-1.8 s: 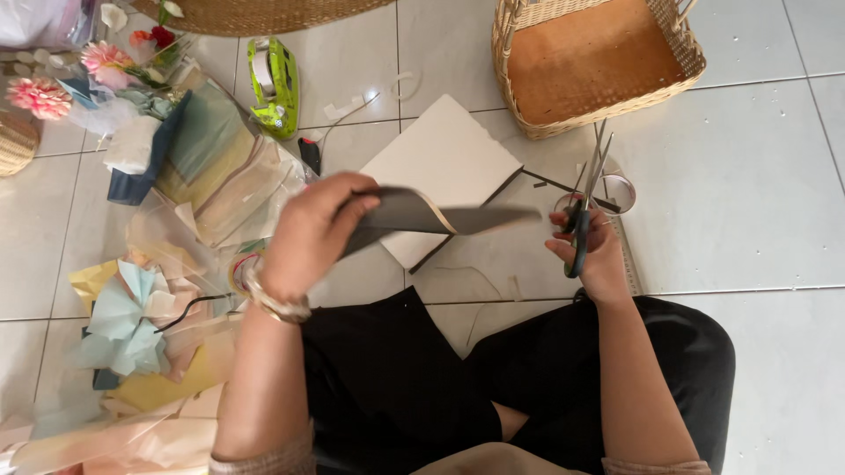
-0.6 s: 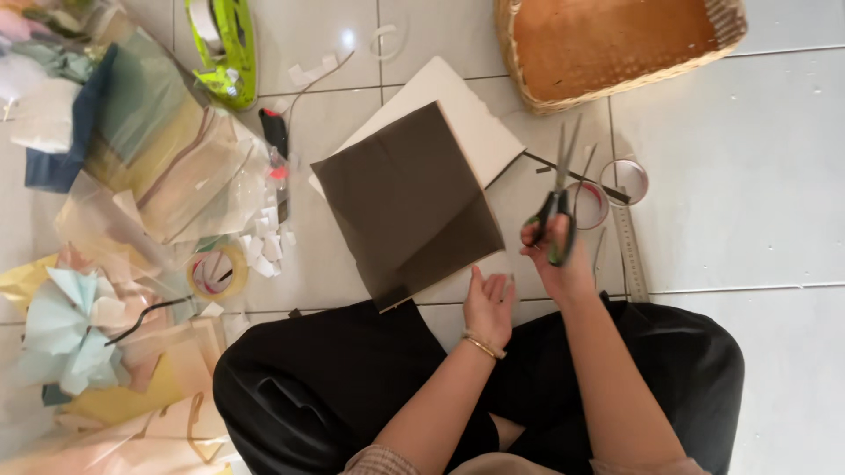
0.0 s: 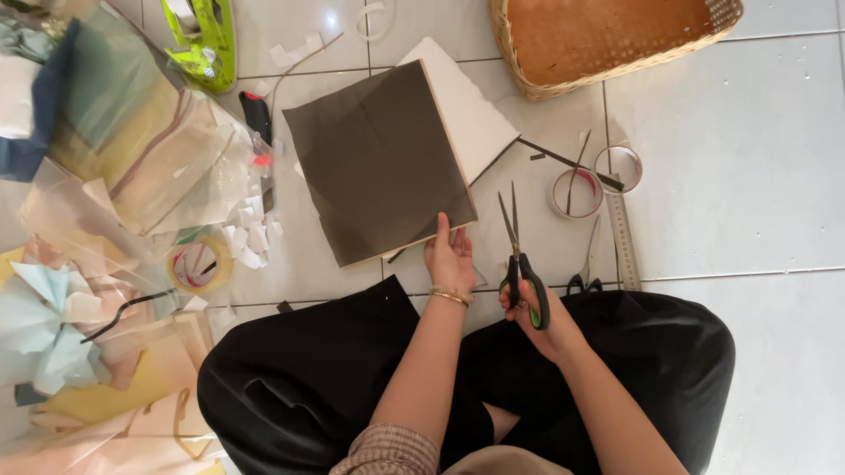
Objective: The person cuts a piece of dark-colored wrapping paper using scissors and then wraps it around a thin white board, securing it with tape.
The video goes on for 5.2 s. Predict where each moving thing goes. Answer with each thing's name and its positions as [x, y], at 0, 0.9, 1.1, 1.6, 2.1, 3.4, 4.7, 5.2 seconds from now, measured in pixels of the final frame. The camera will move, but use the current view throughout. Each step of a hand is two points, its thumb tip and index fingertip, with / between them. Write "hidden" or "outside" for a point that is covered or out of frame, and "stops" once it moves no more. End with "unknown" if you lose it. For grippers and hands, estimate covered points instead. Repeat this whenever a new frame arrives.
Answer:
dark wrapping paper sheet: [380, 162] [382, 167] [383, 167] [385, 170] [378, 157] [376, 183] [391, 165] [389, 167]
scissors with black and green handles: [518, 257] [496, 264] [494, 260] [491, 252] [524, 234] [500, 188] [491, 282] [481, 266]
left hand: [444, 212]/[441, 234] [479, 220]/[469, 220] [475, 221]/[468, 220] [477, 221]/[471, 222] [463, 214]/[386, 225] [445, 152]/[431, 129] [464, 228]/[457, 232] [464, 227]/[454, 229]
right hand: [519, 278]/[504, 287] [491, 290]/[505, 295] [489, 284]/[503, 292] [484, 273]/[497, 283] [516, 252]/[516, 263] [479, 222]/[488, 212] [485, 306]/[488, 311] [466, 287]/[477, 286]

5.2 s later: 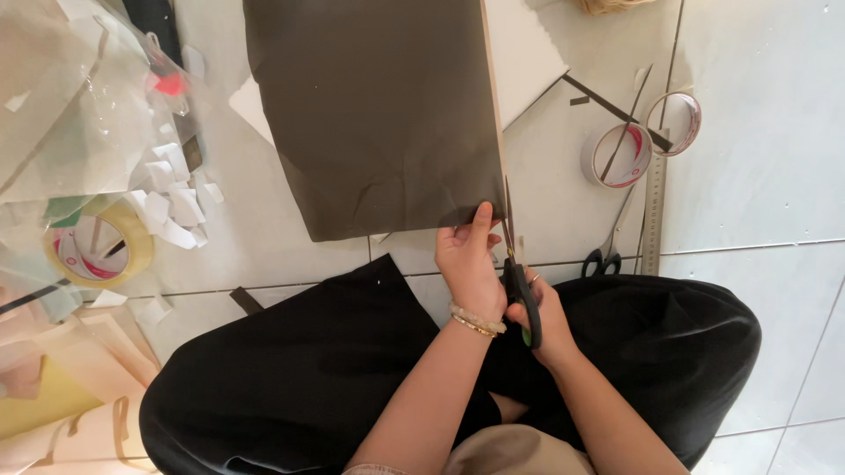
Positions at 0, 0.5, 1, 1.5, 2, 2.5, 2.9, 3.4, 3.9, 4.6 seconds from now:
dark wrapping paper sheet: [379, 106] [380, 109] [379, 111] [379, 112] [378, 113] [376, 114] [375, 115] [383, 121] stops
scissors with black and green handles: [512, 265] [512, 257] [512, 257] [513, 258] [512, 260] [514, 260] [511, 258] [515, 247] stops
left hand: [487, 205]/[469, 202] [490, 208]/[470, 204] [490, 209]/[471, 207] [488, 210]/[470, 208] [487, 212]/[469, 209] [485, 210]/[466, 208] [482, 211]/[466, 210] [499, 221]/[480, 221] [499, 225]/[480, 223] [500, 228]/[481, 224]
right hand: [500, 304]/[500, 283] [499, 287]/[503, 280] [498, 286]/[505, 286] [502, 283]/[510, 289] [503, 285]/[514, 298] [500, 286]/[515, 302] [499, 284]/[515, 300] [504, 270]/[509, 280] [507, 267]/[513, 280] [505, 269]/[517, 285]

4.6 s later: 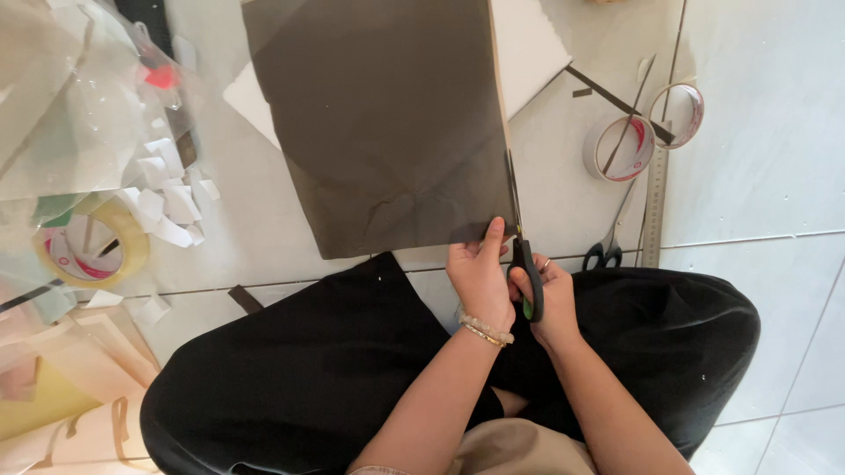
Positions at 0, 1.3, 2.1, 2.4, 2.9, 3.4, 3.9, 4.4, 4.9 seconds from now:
dark wrapping paper sheet: [385, 119] [392, 130] [400, 139] [400, 141] [398, 141] [399, 143] [402, 148] stops
scissors with black and green handles: [519, 239] [521, 229] [524, 218] [525, 219] [523, 217] [522, 218] [523, 215] stops
left hand: [502, 224]/[482, 220] [506, 230]/[492, 234] [510, 242]/[500, 243] [511, 243]/[502, 244] [509, 241]/[501, 248] [508, 242]/[500, 253] [509, 249]/[492, 237] stops
right hand: [506, 265]/[518, 281] [508, 250]/[510, 265] [512, 238]/[513, 252] [511, 238]/[515, 253] [509, 239]/[517, 256] [509, 239]/[518, 259] [512, 231]/[516, 251] stops

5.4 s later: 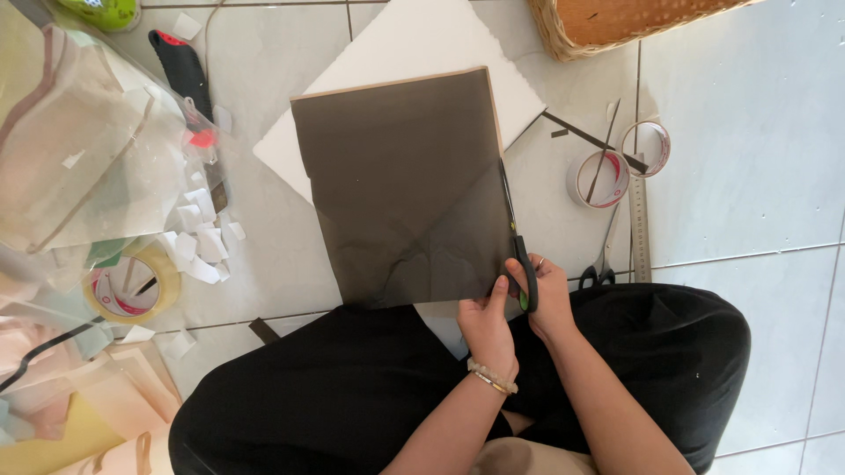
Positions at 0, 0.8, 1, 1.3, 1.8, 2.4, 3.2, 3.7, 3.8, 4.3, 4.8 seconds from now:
dark wrapping paper sheet: [404, 189] [411, 199] [411, 198] [411, 199] [411, 200] [417, 211] [414, 215] [413, 216] [413, 215] [415, 216] [419, 224]
scissors with black and green handles: [516, 237] [519, 226] [519, 225] [518, 225] [518, 227] [521, 223] [518, 225] [516, 212] stops
left hand: [505, 277]/[483, 267] [512, 284]/[490, 271] [513, 286]/[491, 273] [511, 288]/[491, 278] [511, 289]/[492, 280] [510, 299]/[508, 303] [506, 301]/[502, 301] [507, 303]/[504, 317] [508, 304]/[504, 310] [506, 304]/[498, 294] [509, 310]/[511, 309]
right hand: [503, 257]/[516, 279] [503, 238]/[512, 258] [507, 239]/[517, 260] [507, 240]/[518, 262] [505, 242]/[520, 265] [511, 244]/[512, 252] [505, 245]/[524, 267] [505, 230]/[516, 248] [506, 230]/[523, 252] [505, 230]/[515, 247] [508, 226]/[514, 239]

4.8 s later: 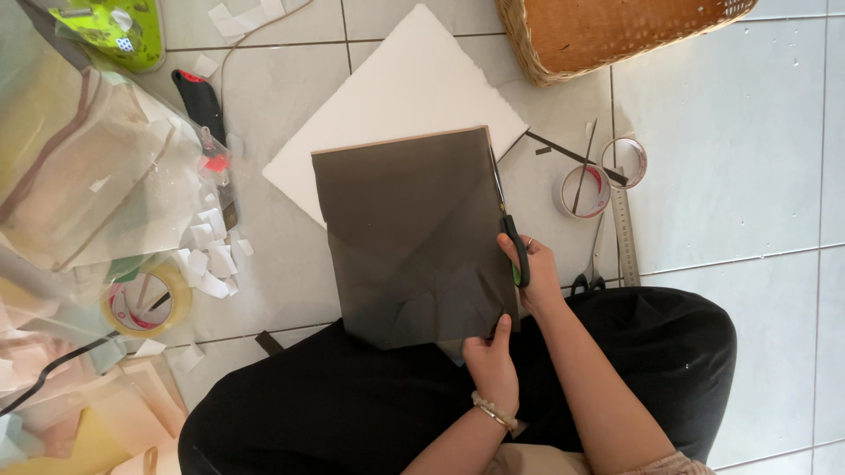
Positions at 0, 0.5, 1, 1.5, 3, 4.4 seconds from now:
dark wrapping paper sheet: [416, 237] [415, 236] [423, 232] [416, 242] [436, 239] [451, 245]
left hand: [504, 316]/[506, 316] [504, 319]/[518, 353] [448, 145]/[451, 111] [476, 144]/[456, 152] [488, 151]/[477, 151] [501, 164]/[490, 162]
right hand: [498, 235]/[505, 248] [496, 234]/[527, 259] [493, 233]/[499, 250] [496, 245]/[490, 247] [495, 261]/[512, 265] [498, 257]/[517, 264]

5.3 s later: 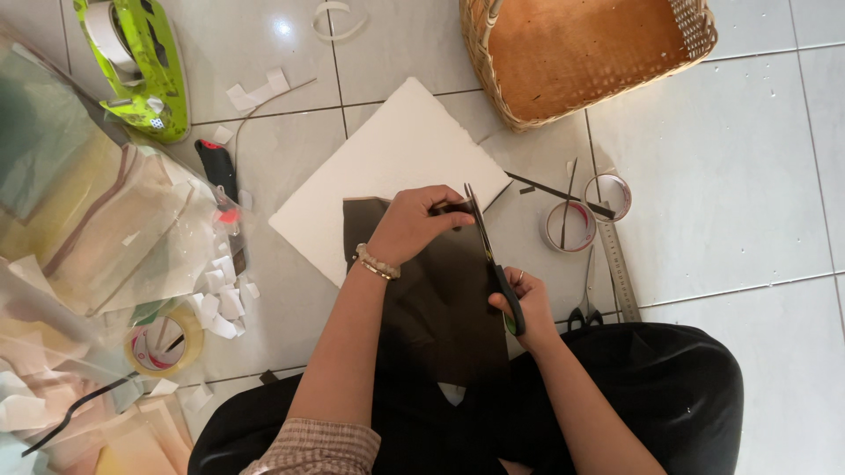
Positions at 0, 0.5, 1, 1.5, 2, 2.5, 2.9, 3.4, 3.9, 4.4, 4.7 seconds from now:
dark wrapping paper sheet: [430, 290] [430, 289] [435, 303] [428, 309] [424, 341] [400, 283] [449, 211] [394, 214] [394, 224] [385, 209] [387, 208]
scissors with black and green handles: [492, 265] [493, 265] [525, 266] [516, 261] [513, 275] [600, 282] [667, 334] [625, 327] [612, 330] [590, 307] [584, 303]
white foam board: [393, 165] [393, 165] [393, 165] [393, 165] [393, 165] [393, 165] [393, 165] [393, 165] [393, 165] [416, 104] [418, 103]
left hand: [473, 220]/[467, 213] [475, 222]/[469, 216] [503, 237]/[482, 212] [431, 300]/[399, 272] [512, 316]/[478, 281] [348, 252]/[350, 215] [436, 241]/[447, 214] [429, 269]/[435, 253] [442, 288]/[409, 273] [405, 261]/[396, 262] [412, 248]/[416, 256]
right hand: [479, 293]/[500, 298] [476, 293]/[500, 300] [481, 302]/[505, 290] [482, 293]/[505, 290] [483, 308]/[501, 309] [557, 305]/[559, 303] [617, 361]/[622, 358] [587, 351]/[591, 349] [581, 354]/[580, 349] [567, 331]/[559, 326] [560, 329]/[555, 325]

